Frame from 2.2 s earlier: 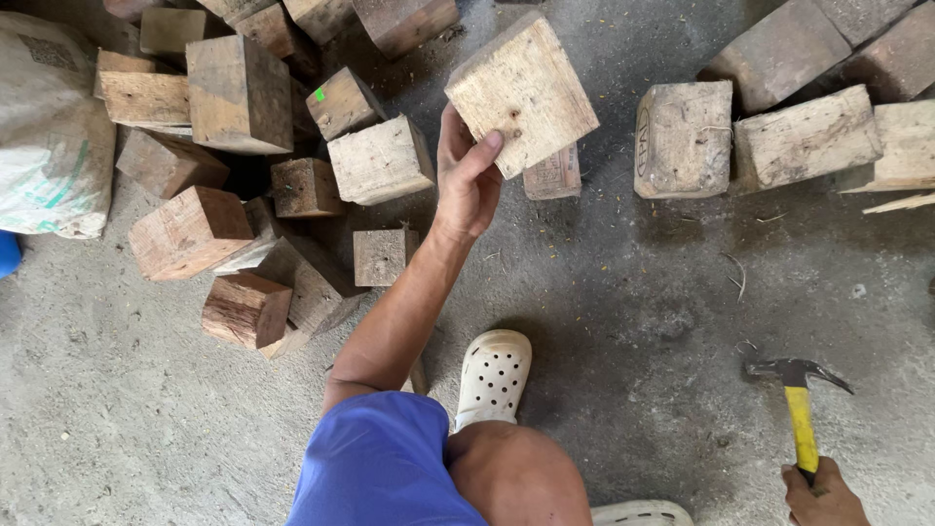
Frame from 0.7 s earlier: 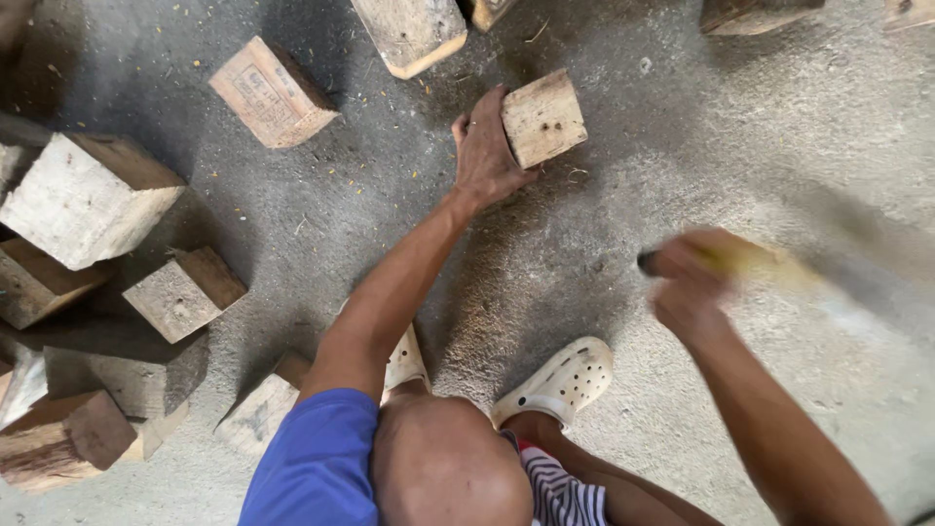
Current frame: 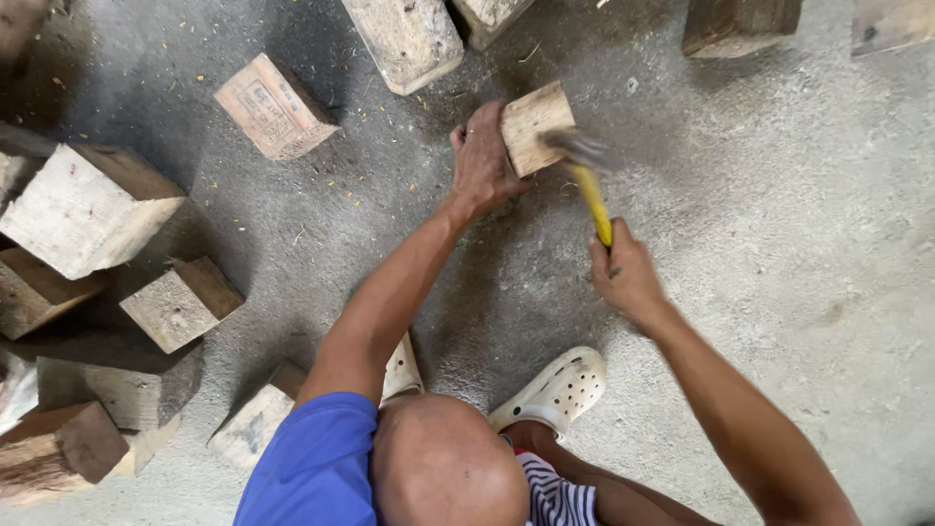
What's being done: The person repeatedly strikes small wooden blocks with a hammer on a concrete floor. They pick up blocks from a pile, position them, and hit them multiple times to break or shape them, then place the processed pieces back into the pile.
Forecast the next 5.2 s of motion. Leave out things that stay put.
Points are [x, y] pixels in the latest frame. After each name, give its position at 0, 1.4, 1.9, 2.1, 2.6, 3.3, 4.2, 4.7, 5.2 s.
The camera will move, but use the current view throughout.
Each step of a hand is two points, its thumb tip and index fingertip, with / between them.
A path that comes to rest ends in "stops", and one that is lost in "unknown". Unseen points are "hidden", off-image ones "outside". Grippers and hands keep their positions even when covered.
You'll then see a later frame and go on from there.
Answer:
yellow-handled claw hammer: [587, 183] [610, 215] [613, 223] [612, 221] [611, 228] [547, 206] [554, 198] [586, 186] [556, 227]
pale square wooden block with nail holes: [536, 129] [519, 149] [509, 143] [505, 153] [482, 188] [482, 188] [506, 166] stops
left hand: [533, 185]/[502, 101] [455, 142]/[512, 142] [443, 136]/[515, 149] [441, 165]/[507, 182] [445, 209]/[422, 190] [471, 225]/[424, 147] [502, 217]/[470, 130] stops
right hand: [617, 229]/[615, 241] [630, 267]/[642, 258] [629, 273]/[639, 267] [627, 274]/[638, 266] [621, 281]/[629, 285] [564, 256]/[572, 260] [574, 243]/[584, 248] [581, 236]/[590, 241] [566, 257]/[570, 260]

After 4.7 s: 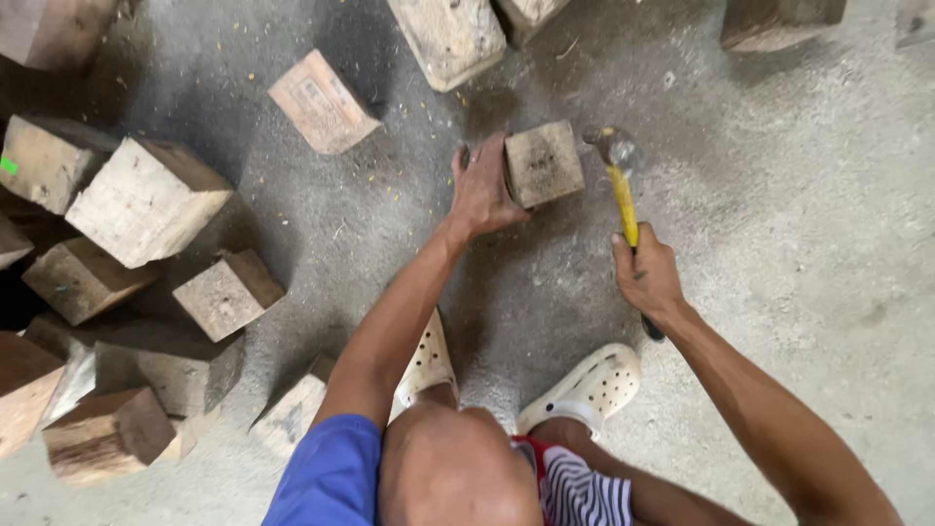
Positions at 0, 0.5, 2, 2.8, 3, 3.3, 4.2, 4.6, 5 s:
yellow-handled claw hammer: [621, 190] [586, 230] [622, 215] [635, 209] [640, 209] [647, 214] [698, 148] [800, 171] [725, 156]
pale square wooden block with nail holes: [542, 164] [540, 162] [85, 101] [97, 66] stops
reddish-brown stamped wooden block: [323, 102] [323, 102] [323, 102] [343, 91] [398, 98] [499, 126] [560, 164] stops
left hand: [529, 216]/[504, 131] [533, 217]/[505, 133] [179, 140]/[43, 110] [363, 153]/[259, 67] [411, 161]/[322, 92] [485, 141]/[456, 121] [550, 206]/[524, 138] stops
right hand: [613, 240]/[622, 246] [595, 261]/[599, 264] [639, 262]/[658, 265] [646, 252]/[667, 263] [651, 251]/[671, 263] [659, 254]/[676, 262] [672, 198]/[675, 199] [670, 199]/[665, 204] [648, 205]/[651, 207]

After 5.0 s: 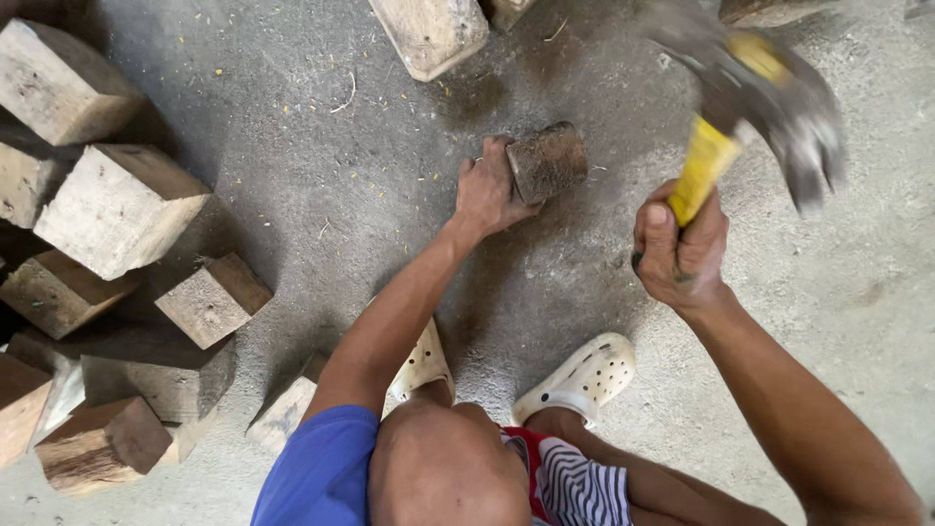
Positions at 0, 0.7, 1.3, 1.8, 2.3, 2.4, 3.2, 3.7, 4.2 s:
yellow-handled claw hammer: [711, 150] [580, 174] [628, 215] [570, 179] [595, 189] [630, 231] [605, 224] [660, 233] [603, 230]
left hand: [536, 209]/[506, 140] [534, 204]/[503, 132] [536, 201]/[506, 135] [533, 193]/[501, 131] [527, 206]/[499, 137] [529, 206]/[493, 132] [533, 194]/[505, 132] [527, 204]/[502, 124] [525, 199]/[498, 118]
right hand: [635, 204]/[638, 204] [597, 227]/[605, 232] [603, 236]/[608, 236] [584, 227]/[595, 228] [597, 232]/[607, 237] [598, 241]/[604, 246] [608, 258]/[612, 267] [629, 259]/[630, 273] [609, 267]/[614, 265]

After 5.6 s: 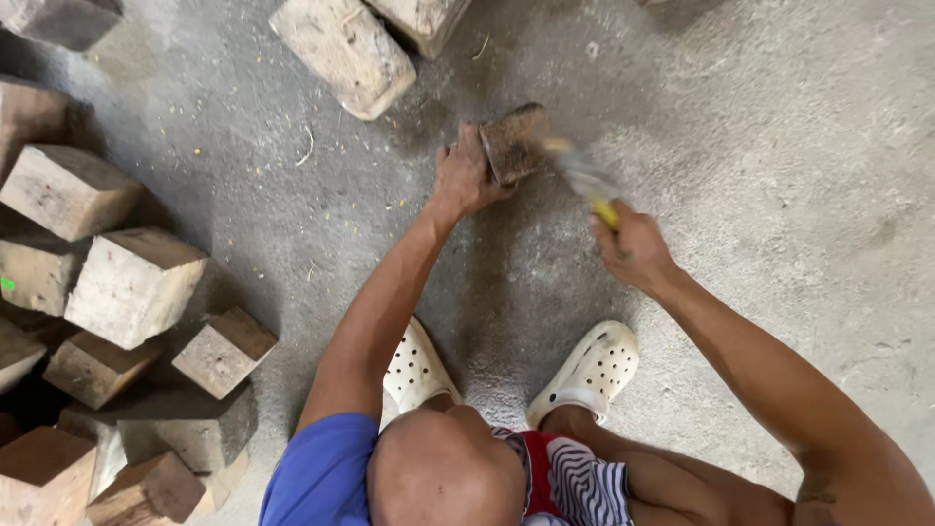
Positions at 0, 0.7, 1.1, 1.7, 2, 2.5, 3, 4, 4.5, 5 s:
yellow-handled claw hammer: [596, 197] [609, 206] [594, 198] [570, 177] [562, 196] [557, 155] [589, 157] [617, 154] [692, 192] [618, 157]
reddish-brown stamped wooden block: [516, 143] [515, 145] [517, 142] [518, 145] [523, 148] [518, 156] [510, 141] [497, 131] [500, 151] [505, 150]
left hand: [510, 197]/[472, 125] [508, 197]/[470, 125] [507, 192]/[471, 119] [511, 193]/[478, 128] [514, 199]/[479, 131] [515, 196]/[484, 130] [502, 192]/[486, 110] [489, 189]/[484, 133] [494, 199]/[456, 125] [494, 197]/[463, 126]
right hand: [594, 219]/[599, 231] [603, 224]/[613, 241] [603, 228]/[614, 237] [586, 213]/[596, 225] [578, 227]/[587, 235] [566, 197]/[580, 203] [594, 206]/[604, 225] [609, 208]/[615, 228] [623, 210]/[616, 201] [589, 189]/[589, 204]

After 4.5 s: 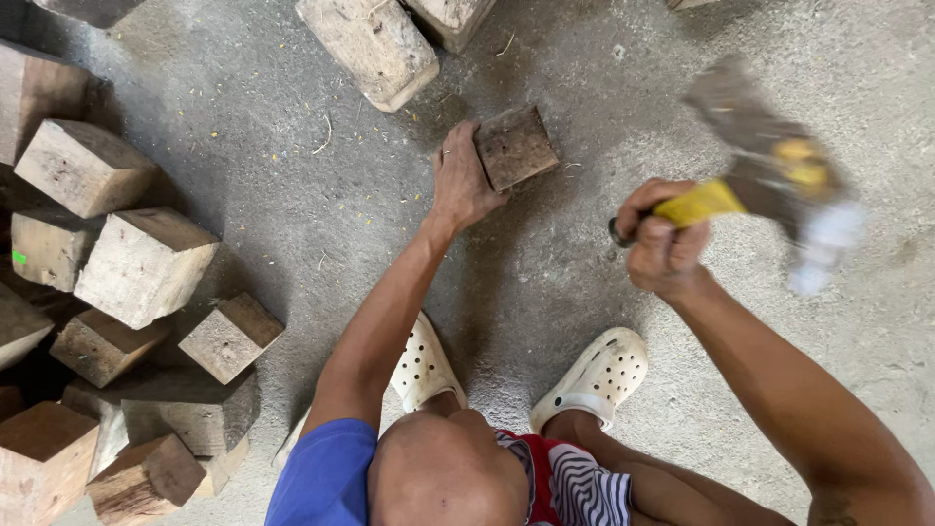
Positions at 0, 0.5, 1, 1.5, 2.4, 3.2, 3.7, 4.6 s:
yellow-handled claw hammer: [716, 197] [639, 158] [589, 169] [607, 173] [534, 193] [577, 201] [604, 183] [583, 186]
reddish-brown stamped wooden block: [517, 146] [522, 146] [524, 141] [503, 141] [494, 161] [498, 157] [106, 196] outside
small weathered gray wooden block: [91, 9] [91, 9] [91, 9] [91, 9] [91, 9] [91, 9] [91, 9] outside
left hand: [508, 195]/[474, 117] [509, 193]/[481, 118] [508, 189]/[480, 114] [491, 184]/[494, 144] [491, 201]/[462, 117] [493, 194]/[457, 131] [83, 220]/[37, 219] outside
right hand: [643, 212]/[636, 202] [608, 190]/[606, 205] [594, 214]/[605, 228] [608, 219]/[608, 237] [558, 234]/[568, 245] [601, 244]/[618, 248] [655, 218]/[652, 190] [619, 196]/[622, 188]

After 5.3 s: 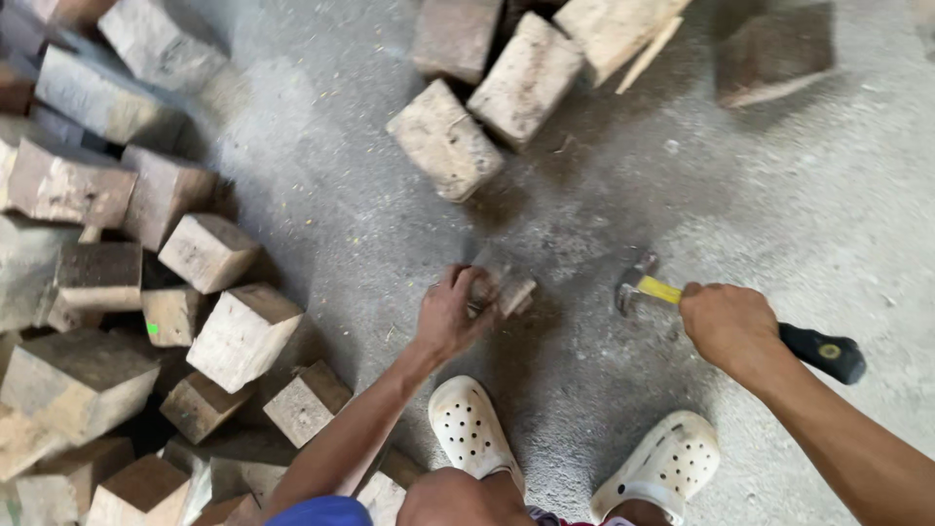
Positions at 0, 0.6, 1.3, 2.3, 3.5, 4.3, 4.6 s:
yellow-handled claw hammer: [665, 292] [665, 385] [666, 399] [658, 384] [845, 376] [748, 330] [790, 356]
small weathered gray wooden block: [501, 291] [513, 287] [513, 287] [595, 293] [708, 273] stops
long pale wooden block with dark specks: [526, 79] [536, 95] [728, 274] [855, 293] stops
left hand: [495, 307]/[483, 269] [533, 151]/[481, 76] [668, 314]/[698, 238] [561, 339]/[584, 248] [665, 307]/[732, 232] stops
right hand: [700, 311]/[701, 305] [670, 440]/[690, 399] [670, 456]/[686, 416] [664, 427]/[670, 414] [799, 378]/[794, 382] [732, 352]/[744, 344] [765, 371]/[767, 382]

